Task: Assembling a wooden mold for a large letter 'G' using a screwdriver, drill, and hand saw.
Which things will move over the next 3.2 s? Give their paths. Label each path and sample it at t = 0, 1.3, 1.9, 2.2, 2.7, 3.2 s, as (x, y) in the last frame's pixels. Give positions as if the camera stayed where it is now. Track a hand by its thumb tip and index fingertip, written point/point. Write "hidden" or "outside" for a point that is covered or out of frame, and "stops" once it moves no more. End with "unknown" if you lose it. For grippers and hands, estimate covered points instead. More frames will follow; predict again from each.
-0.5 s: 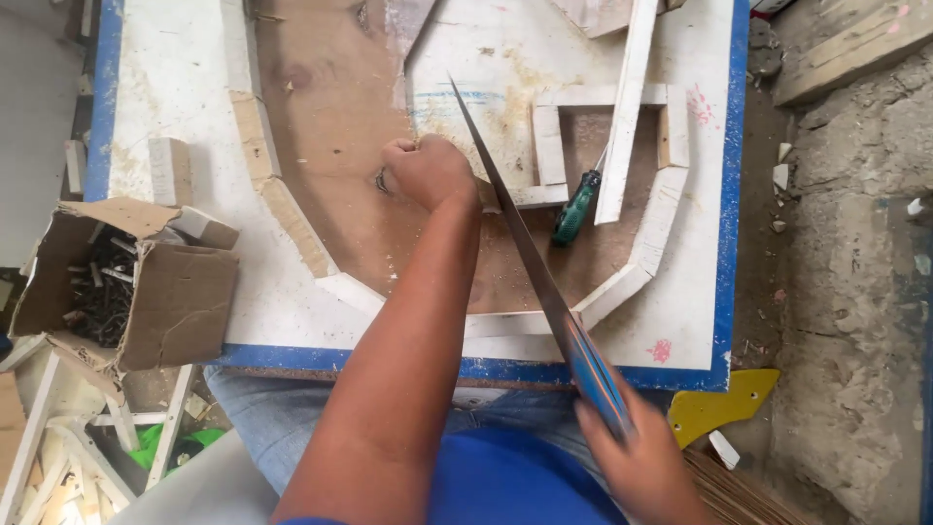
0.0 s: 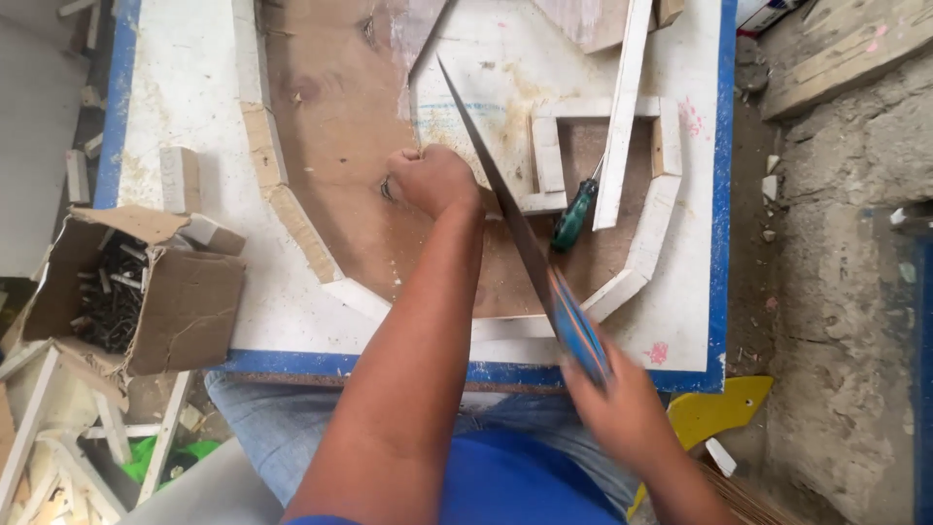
hand saw with blue handle: (531, 255) (560, 315) (518, 230) (546, 283) (551, 305) (575, 351)
right hand: (563, 362)/(565, 328) (601, 425)/(601, 401) (565, 339)/(564, 282) (593, 374)/(589, 314) (602, 413)/(606, 359) (630, 467)/(638, 409)

